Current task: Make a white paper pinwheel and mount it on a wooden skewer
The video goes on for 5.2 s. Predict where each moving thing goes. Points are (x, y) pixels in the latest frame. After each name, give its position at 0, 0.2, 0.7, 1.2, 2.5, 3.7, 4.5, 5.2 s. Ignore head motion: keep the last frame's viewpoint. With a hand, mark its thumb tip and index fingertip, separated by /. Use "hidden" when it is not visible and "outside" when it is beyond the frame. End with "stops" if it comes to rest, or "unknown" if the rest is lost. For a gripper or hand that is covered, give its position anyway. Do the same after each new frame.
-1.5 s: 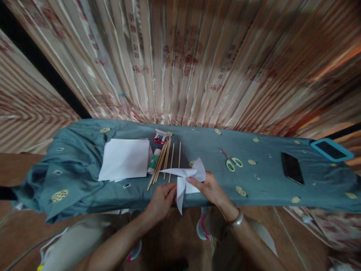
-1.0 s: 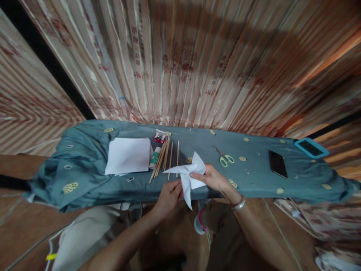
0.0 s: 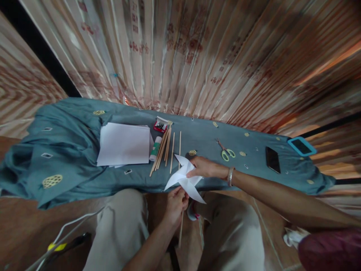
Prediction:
white paper pinwheel: (186, 176) (186, 176) (186, 176) (186, 176) (187, 177) (197, 133) (195, 121) (204, 128)
wooden skewer: (182, 217) (182, 216) (182, 215) (182, 213) (184, 214) (189, 161) (189, 147) (192, 152)
left hand: (190, 185)/(187, 194) (191, 185)/(187, 193) (190, 184)/(187, 194) (190, 184)/(187, 194) (192, 185)/(190, 196) (199, 142)/(194, 150) (194, 138)/(192, 141) (199, 149)/(194, 148)
right hand: (187, 178)/(191, 177) (188, 178)/(190, 177) (188, 177)/(191, 178) (188, 177)/(189, 177) (189, 179)/(190, 178) (221, 136)/(223, 130) (184, 152)/(182, 158) (225, 140)/(231, 126)

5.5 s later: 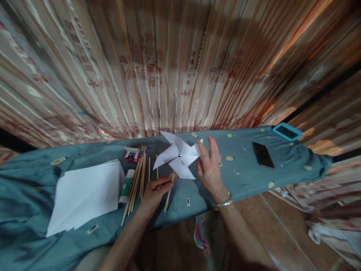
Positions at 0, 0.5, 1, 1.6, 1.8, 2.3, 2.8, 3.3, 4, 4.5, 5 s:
white paper pinwheel: (179, 155) (178, 155) (175, 153) (172, 151) (179, 154) (175, 151) (175, 152) (188, 163) (187, 172) (190, 174) (190, 174)
wooden skewer: (170, 188) (169, 186) (168, 183) (167, 179) (170, 183) (169, 180) (170, 183) (177, 196) (172, 204) (174, 206) (174, 207)
right hand: (201, 158)/(198, 141) (198, 160)/(193, 150) (186, 168)/(181, 164) (190, 171)/(184, 163) (200, 162)/(196, 151) (190, 169)/(185, 164) (195, 168)/(195, 152) (207, 161)/(200, 156) (194, 171)/(190, 171) (188, 179)/(187, 174) (189, 177)/(188, 174)

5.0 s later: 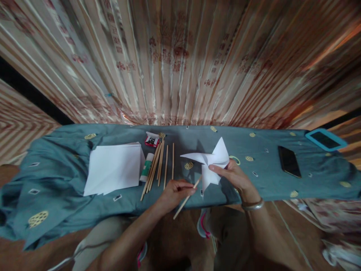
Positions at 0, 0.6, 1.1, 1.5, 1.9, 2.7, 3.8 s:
white paper pinwheel: (209, 166) (206, 165) (202, 158) (196, 148) (187, 142) (243, 112) (245, 133)
wooden skewer: (190, 193) (188, 193) (186, 189) (184, 182) (183, 176) (231, 143) (251, 153)
left hand: (196, 192)/(198, 191) (196, 190)/(196, 195) (194, 184)/(194, 187) (190, 175)/(190, 176) (187, 169)/(187, 168) (191, 168)/(190, 169) (191, 176)/(191, 182)
right hand: (208, 168)/(206, 166) (205, 167)/(204, 165) (216, 157)/(212, 153) (209, 163)/(201, 167) (183, 188)/(188, 193) (225, 155)/(224, 160) (252, 159)/(259, 161)

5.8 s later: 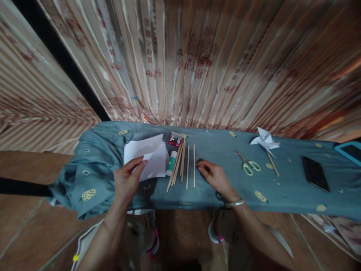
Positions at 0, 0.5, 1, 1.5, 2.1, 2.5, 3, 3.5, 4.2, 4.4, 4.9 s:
white square paper sheet: (145, 154) (212, 173) (222, 170) (220, 173) (217, 173) (215, 174) (215, 173) (218, 174) (221, 173) (223, 173) (224, 173)
left hand: (147, 162)/(146, 160) (221, 192)/(225, 193) (211, 183)/(211, 180) (208, 192)/(216, 179) (216, 203)/(221, 190) (217, 213)/(220, 191) (218, 213)/(218, 191) (216, 212)/(220, 190) (220, 206)/(221, 185) (221, 205)/(222, 185) (222, 206)/(224, 186)
right hand: (200, 168)/(196, 165) (229, 180)/(220, 162) (234, 179)/(228, 179) (225, 171)/(221, 166) (223, 171)/(219, 167) (223, 171)/(219, 166) (219, 176)/(219, 165) (235, 171)/(237, 162) (235, 170)/(234, 170) (235, 170)/(234, 173) (228, 181)/(228, 172)

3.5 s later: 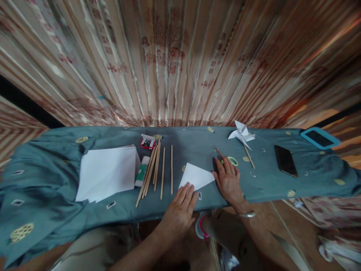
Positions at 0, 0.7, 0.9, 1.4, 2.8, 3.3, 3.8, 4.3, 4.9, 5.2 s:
white square paper sheet: (194, 178) (196, 176) (197, 176) (197, 177) (186, 184) stops
left hand: (196, 217)/(198, 194) (198, 211)/(199, 188) (199, 210)/(200, 188) (200, 212)/(201, 189) (176, 221)/(179, 203) (173, 224)/(176, 205) (172, 226)/(176, 206) (174, 224)/(178, 205) (178, 222)/(183, 206) (179, 218)/(185, 204)
right hand: (214, 171)/(215, 160) (212, 170)/(213, 169) (211, 171)/(212, 173) (203, 185)/(204, 174) (186, 199)/(180, 190) (185, 200)/(180, 189) (184, 200)/(179, 189) (184, 201)/(178, 190) (185, 196)/(181, 185) (187, 190)/(184, 177)

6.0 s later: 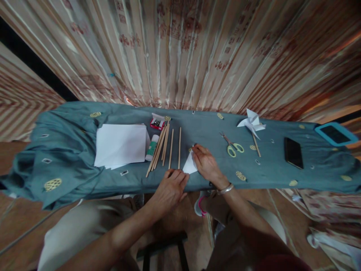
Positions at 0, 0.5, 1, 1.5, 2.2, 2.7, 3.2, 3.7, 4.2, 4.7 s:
white square paper sheet: (191, 162) (193, 161) (196, 163) (196, 163) (195, 163) (195, 164) (195, 164) (196, 163) (205, 157) (191, 164)
left hand: (186, 192)/(190, 178) (189, 188)/(190, 175) (189, 186)/(190, 176) (188, 187)/(190, 175) (187, 191)/(190, 175) (186, 191)/(190, 174) (186, 190)/(190, 174) (188, 189)/(192, 174) (189, 163)/(189, 155) (195, 161)/(192, 157)
right hand: (194, 154)/(189, 148) (201, 161)/(194, 155) (203, 165)/(199, 162) (203, 170)/(199, 158) (194, 170)/(199, 151) (198, 162)/(203, 146) (198, 143)/(204, 134) (198, 161)/(199, 150) (215, 152)/(213, 146) (216, 148)/(206, 148)

